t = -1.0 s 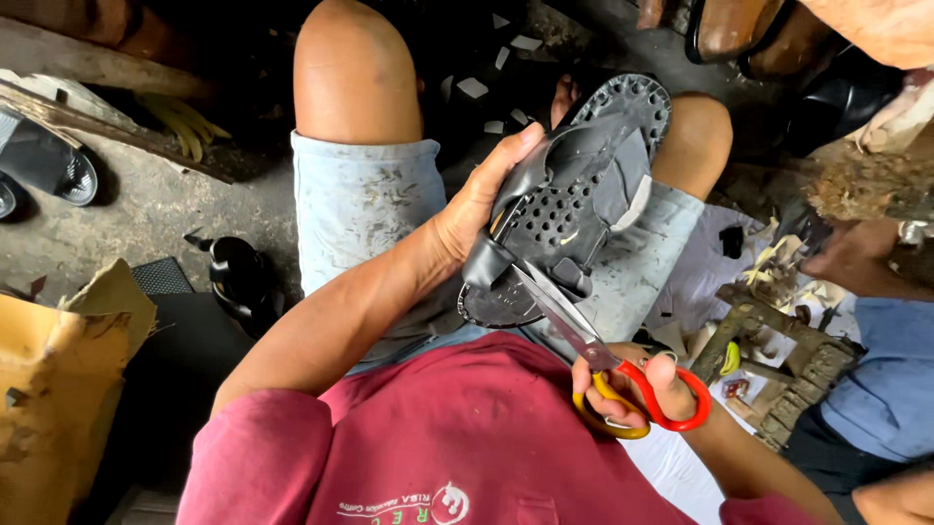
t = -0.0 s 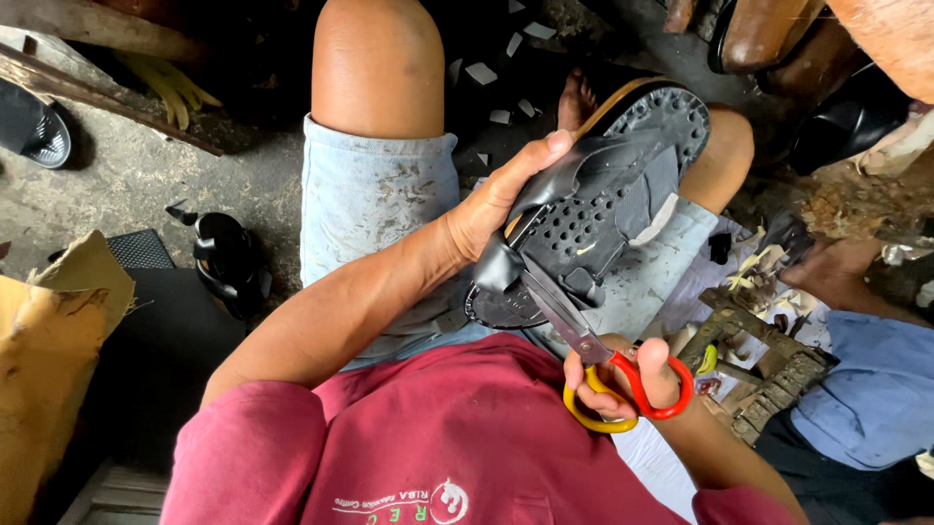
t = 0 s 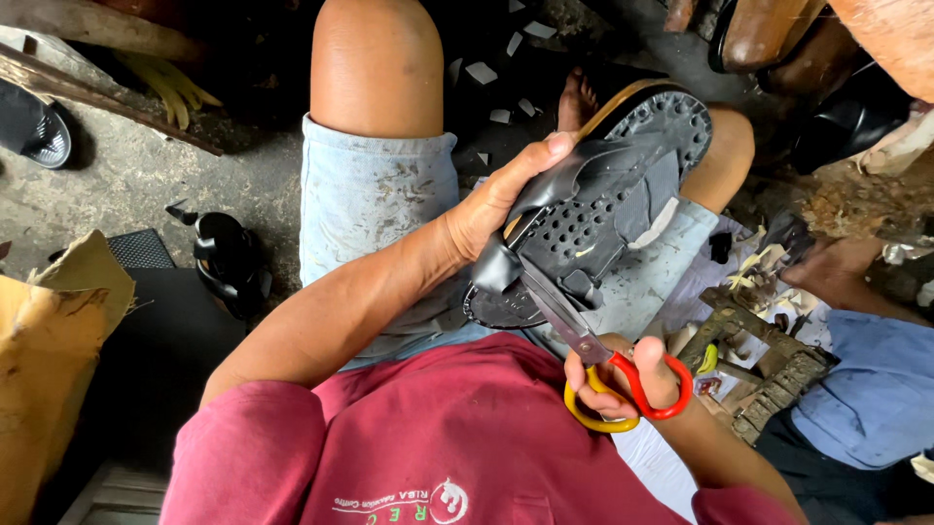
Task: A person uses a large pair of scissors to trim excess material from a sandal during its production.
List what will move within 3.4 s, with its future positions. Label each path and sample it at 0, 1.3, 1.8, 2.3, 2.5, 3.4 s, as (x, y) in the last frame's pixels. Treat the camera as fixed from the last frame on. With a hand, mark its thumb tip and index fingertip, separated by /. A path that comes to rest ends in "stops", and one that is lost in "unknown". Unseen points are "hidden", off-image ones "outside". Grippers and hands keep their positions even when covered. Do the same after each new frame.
black sandal on wooden last: (587, 204) (567, 193) (565, 212) (576, 205) (629, 185) (545, 305)
large scissors with red and yellow handles: (591, 349) (601, 337) (605, 326) (638, 327) (661, 323) (648, 330)
left hand: (575, 133)/(596, 131) (558, 122)/(589, 152) (568, 144)/(590, 176) (578, 144)/(589, 175) (597, 194)/(579, 146) (625, 373)/(625, 334)
right hand: (667, 348)/(567, 387) (564, 385)/(611, 322) (577, 359)/(627, 299) (625, 339)/(646, 327) (639, 340)/(640, 312) (613, 339)/(605, 324)

